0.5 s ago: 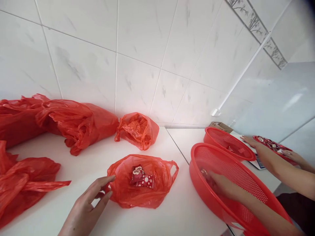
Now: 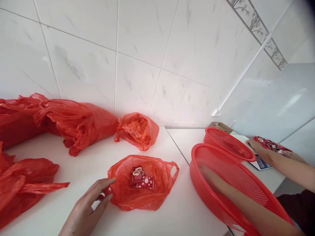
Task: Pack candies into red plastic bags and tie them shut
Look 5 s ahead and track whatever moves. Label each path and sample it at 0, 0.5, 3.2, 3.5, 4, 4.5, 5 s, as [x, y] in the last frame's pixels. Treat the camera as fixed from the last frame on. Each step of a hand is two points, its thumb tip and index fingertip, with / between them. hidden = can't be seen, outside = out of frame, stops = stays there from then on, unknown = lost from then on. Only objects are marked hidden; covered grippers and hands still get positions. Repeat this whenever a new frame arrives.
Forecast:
red plastic bag: [142, 183] [141, 183] [142, 187] [138, 188] [142, 189] [135, 186] [132, 192]
handful of red and white wrapped candies: hidden [197, 152] [134, 196] [134, 196] [134, 196] hidden hidden
small red wrapped candies: hidden hidden [206, 160] [155, 177] hidden hidden hidden
left hand: [112, 194]/[115, 181] [111, 194]/[115, 180] [108, 193]/[116, 179] [107, 194]/[116, 180] [105, 185]/[114, 172] [87, 139]/[88, 124] [112, 148]/[117, 151]

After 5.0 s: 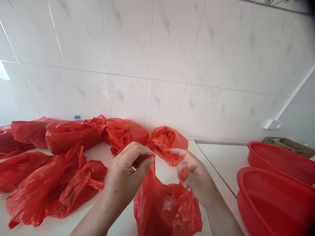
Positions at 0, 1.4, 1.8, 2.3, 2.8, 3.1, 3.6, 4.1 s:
red plastic bag: [166, 206] [169, 209] [173, 208] [169, 209] [166, 214] [170, 216] [168, 207] [167, 204]
left hand: [149, 158]/[153, 161] [163, 174]/[161, 181] [155, 227]/[150, 221] unknown
right hand: [176, 167]/[172, 155] [174, 165]/[166, 161] [182, 162]/[179, 155] [167, 221]/[165, 192] [170, 192]/[168, 199] [175, 206]/[166, 188] [173, 188]/[177, 198] [181, 182]/[173, 184]

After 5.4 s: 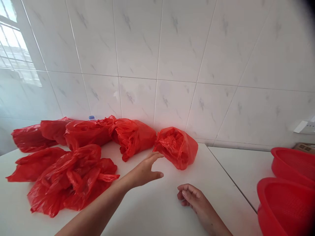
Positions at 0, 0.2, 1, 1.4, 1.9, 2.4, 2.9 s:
red plastic bag: hidden hidden [165, 173] [173, 196] [167, 198] [175, 195] [181, 193]
left hand: [162, 175]/[165, 156] [175, 156]/[173, 148] [165, 198]/[173, 202] [174, 229]/[176, 205] [152, 181]/[150, 176] unknown
right hand: [183, 189]/[178, 191] [183, 189]/[179, 191] [184, 192]/[179, 179] [175, 194]/[170, 200] [178, 195]/[177, 197] [203, 182]/[204, 178] [163, 230]/[160, 201]

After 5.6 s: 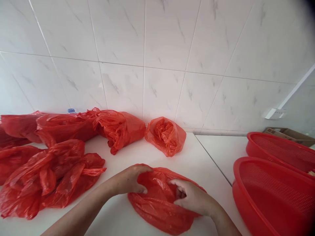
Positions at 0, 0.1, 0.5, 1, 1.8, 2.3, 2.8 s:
red plastic bag: [50, 169] [50, 169] [50, 169] [50, 169] [50, 169] [50, 169] [30, 174]
red plastic bag: [165, 200] [163, 197] [163, 186] [161, 186] [161, 181] [156, 180] [164, 184]
knotted red plastic bag: [83, 176] [83, 176] [83, 176] [83, 176] [83, 176] [77, 178] [71, 181]
left hand: [144, 189]/[154, 172] [144, 183]/[152, 172] [141, 202]/[144, 171] [137, 191]/[139, 170] [144, 208]/[141, 212] [108, 168]/[108, 154] [47, 197]/[68, 176]
right hand: [177, 201]/[168, 184] [177, 193]/[172, 185] [190, 177]/[187, 178] [190, 197]/[186, 191] unknown

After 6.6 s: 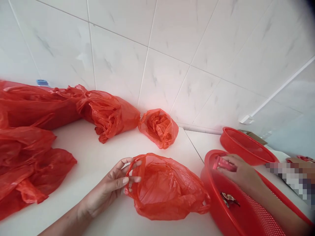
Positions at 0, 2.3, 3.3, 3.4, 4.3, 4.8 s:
red plastic bag: [166, 188] [163, 185] [160, 181] [160, 180] [158, 173] [153, 154]
handful of red wrapped candies: [225, 165] [159, 181] [159, 181] [159, 181] hidden hidden
dark red and white wrapped candies: [229, 199] [229, 185] [148, 177] [148, 177] hidden hidden
left hand: [131, 178]/[134, 161] [131, 178]/[135, 163] [128, 175]/[132, 160] [126, 174]/[130, 159] [126, 143]/[123, 128] [129, 126]/[127, 104]
right hand: [218, 168]/[219, 163] [229, 185]/[232, 188] unknown

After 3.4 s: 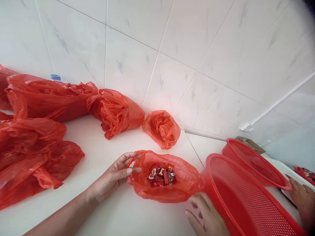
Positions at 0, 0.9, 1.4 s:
red plastic bag: [165, 177] [164, 169] [162, 151]
left hand: [134, 169]/[137, 156] [137, 140]/[135, 126] [144, 124]/[143, 104]
right hand: [190, 207]/[191, 198] [203, 158]/[201, 164] [211, 129]/[209, 134]

